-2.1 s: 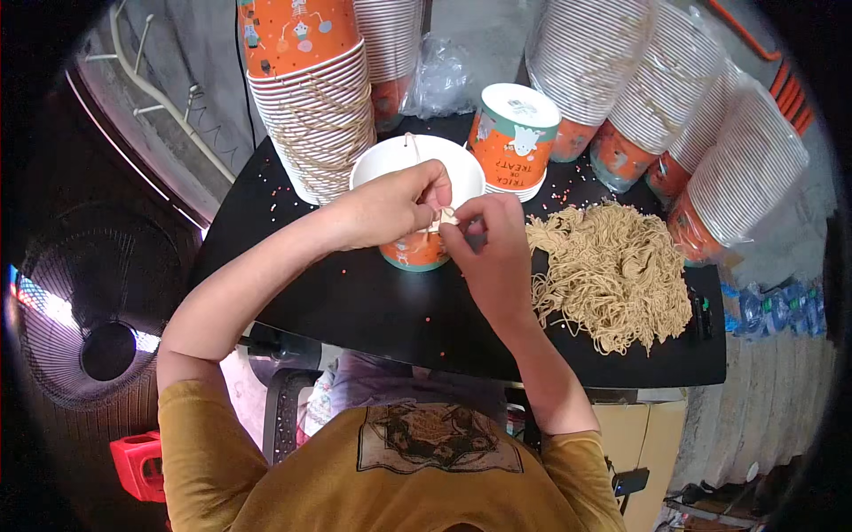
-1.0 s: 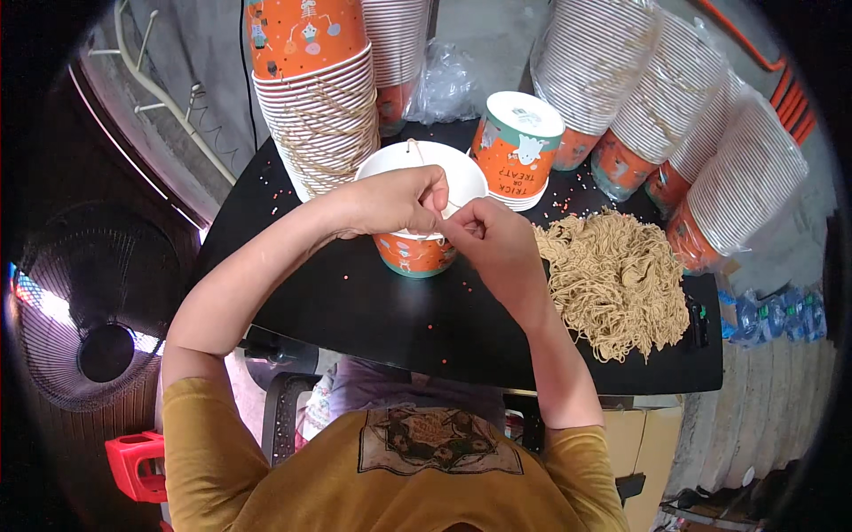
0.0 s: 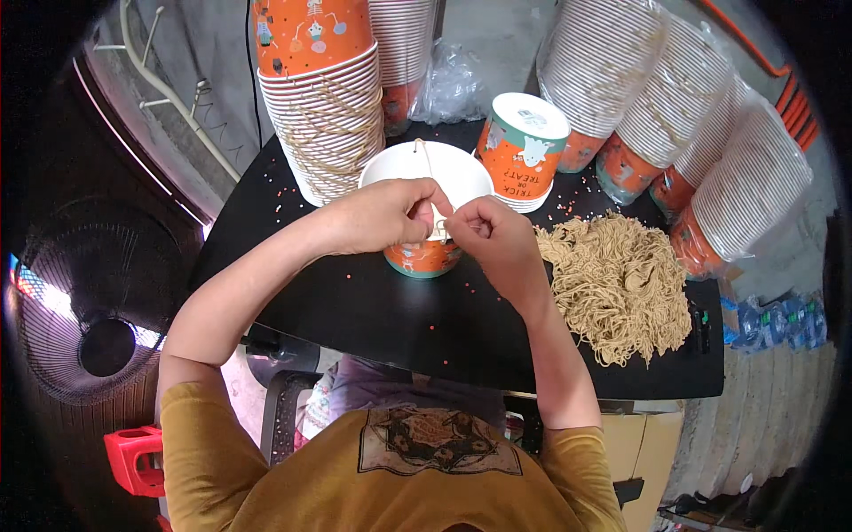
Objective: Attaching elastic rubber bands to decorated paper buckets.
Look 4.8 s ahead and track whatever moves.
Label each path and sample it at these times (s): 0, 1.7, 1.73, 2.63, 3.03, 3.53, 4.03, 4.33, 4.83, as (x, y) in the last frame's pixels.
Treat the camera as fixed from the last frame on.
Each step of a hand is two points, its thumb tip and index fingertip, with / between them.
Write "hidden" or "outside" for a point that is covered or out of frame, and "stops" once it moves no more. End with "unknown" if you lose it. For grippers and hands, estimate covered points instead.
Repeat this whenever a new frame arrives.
left hand: (426, 228)/(440, 218) (437, 223)/(435, 208) (437, 222)/(434, 208) (430, 224)/(426, 216) (432, 226)/(428, 219) (429, 218)/(425, 221) (425, 232)/(424, 229) (433, 237)/(429, 234) (437, 231)/(437, 224)

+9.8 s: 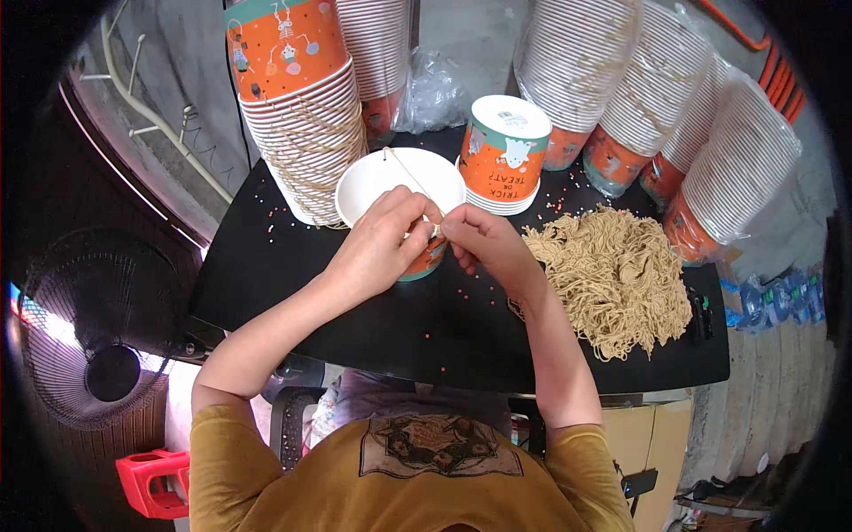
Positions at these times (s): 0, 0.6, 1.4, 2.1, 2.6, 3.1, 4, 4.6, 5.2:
tan elastic cord: (413, 181) (417, 179) (419, 182) (424, 182) (428, 192) (430, 193) (413, 218) (439, 172) (460, 175)
left hand: (426, 225)/(428, 220) (428, 225)/(424, 220) (429, 222)/(432, 217) (428, 222)/(423, 219) (420, 243)/(424, 220) (404, 252)/(423, 217) (418, 241)/(415, 242) (429, 242)/(420, 244) (405, 257)/(398, 253)
right hand: (447, 225)/(446, 239) (454, 217)/(452, 231) (448, 237)/(455, 238) (454, 235)/(458, 239) (465, 222)/(465, 214) (448, 199)/(445, 191) (416, 197)/(410, 187) (489, 146)/(484, 146) (503, 194)/(502, 190)

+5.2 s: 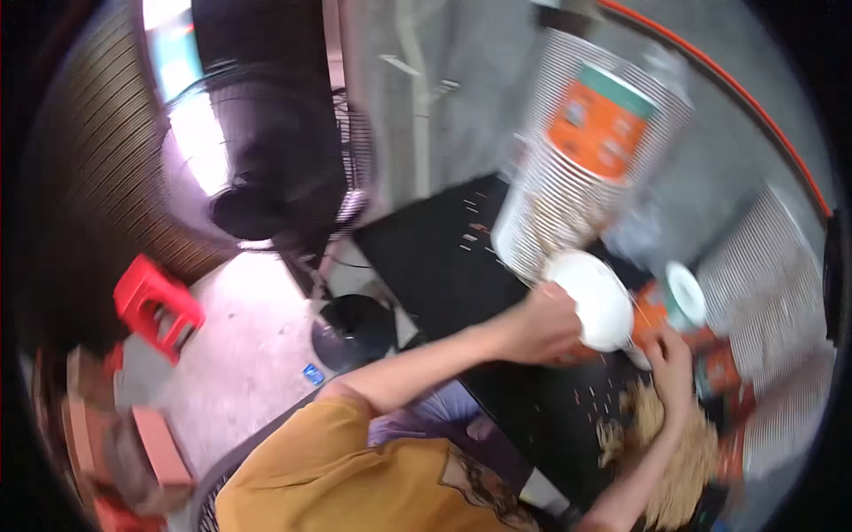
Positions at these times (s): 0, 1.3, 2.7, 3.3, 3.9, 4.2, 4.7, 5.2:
orange Halloween paper bucket: (586, 306) (649, 86) (608, 120) (601, 130) stops
short stack of orange paper buckets: (648, 346) (648, 346) (648, 346) (648, 346) (639, 342) (638, 339) (638, 338) (632, 316)
tan elastic cord: (636, 313) (606, 148) hidden hidden hidden hidden hidden hidden
left hand: (572, 344)/(569, 336) (581, 63)/(581, 20) (561, 123)/(556, 99) (607, 328)/(620, 307) (608, 348)/(615, 311) (605, 352)/(616, 317) (605, 342)/(618, 320) (611, 297)/(619, 302)
right hand: (654, 345)/(654, 341) (694, 135)/(677, 130) (641, 152)/(626, 151) (665, 284)/(692, 275) (665, 290)/(685, 283) (665, 288)/(682, 283) (663, 289)/(681, 285) (687, 281)/(694, 281)

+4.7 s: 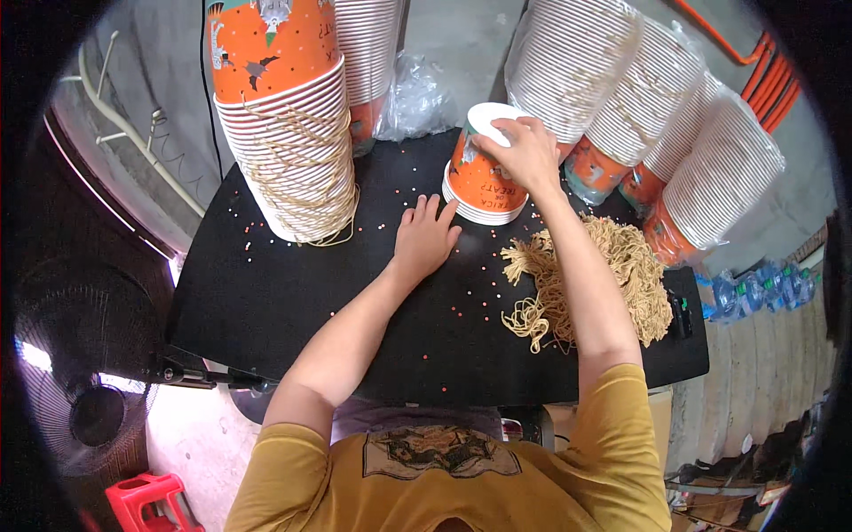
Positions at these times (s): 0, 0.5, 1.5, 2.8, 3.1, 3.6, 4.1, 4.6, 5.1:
orange Halloween paper bucket: (489, 162) (482, 151) (522, 187) (427, 248) (425, 247) (424, 245) (428, 247) stops
short stack of orange paper buckets: (482, 210) (457, 194) (480, 170) stops
tan elastic cord: hidden hidden hidden (534, 288) (566, 240) (578, 227) (597, 250) (550, 281) (477, 325)
left hand: (455, 230)/(452, 201) (426, 186)/(440, 183) (436, 157)/(464, 159) (432, 284)/(435, 271) (426, 280)/(436, 266) (426, 277)/(438, 263) (441, 276)/(448, 253) (527, 317)/(525, 332) (467, 351)/(464, 346)
right hand: (478, 142)/(498, 123) (500, 118)/(510, 111) (611, 219)/(582, 192) (544, 280)/(535, 276) (573, 228)/(564, 228) (606, 180)/(581, 185) (663, 192)/(643, 149) (597, 227)/(574, 203) (494, 333)/(482, 312)

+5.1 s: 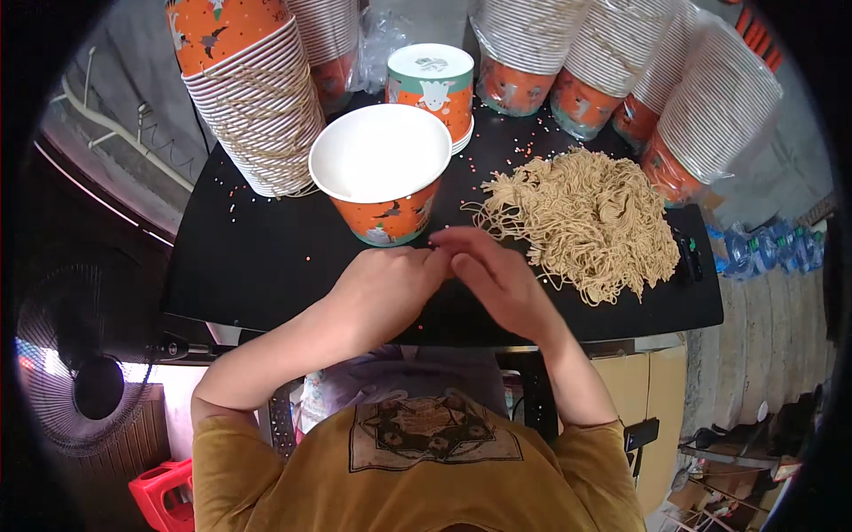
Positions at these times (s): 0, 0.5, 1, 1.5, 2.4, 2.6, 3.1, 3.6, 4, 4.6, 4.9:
tan elastic cord: (442, 250) (421, 255) (426, 210) (416, 191) (410, 207) (411, 200) (410, 185) (437, 171) (433, 173) (432, 171) (437, 180)
left hand: (435, 280)/(431, 275) (393, 268)/(401, 254) (382, 206)/(391, 182) (381, 193)/(406, 158) (389, 202)/(411, 173) (399, 193)/(410, 192) (400, 174)/(394, 177) (421, 160)/(420, 166) (433, 182)/(443, 180) (443, 164)/(443, 173) (436, 170)/(439, 180)
right hand: (458, 255)/(446, 235) (430, 257)/(431, 256) (435, 223)/(442, 223) (424, 200)/(436, 205) (419, 203)/(432, 206) (420, 208)/(432, 211) (422, 211)/(431, 212) (449, 167)/(455, 171) (420, 130)/(425, 136) stops

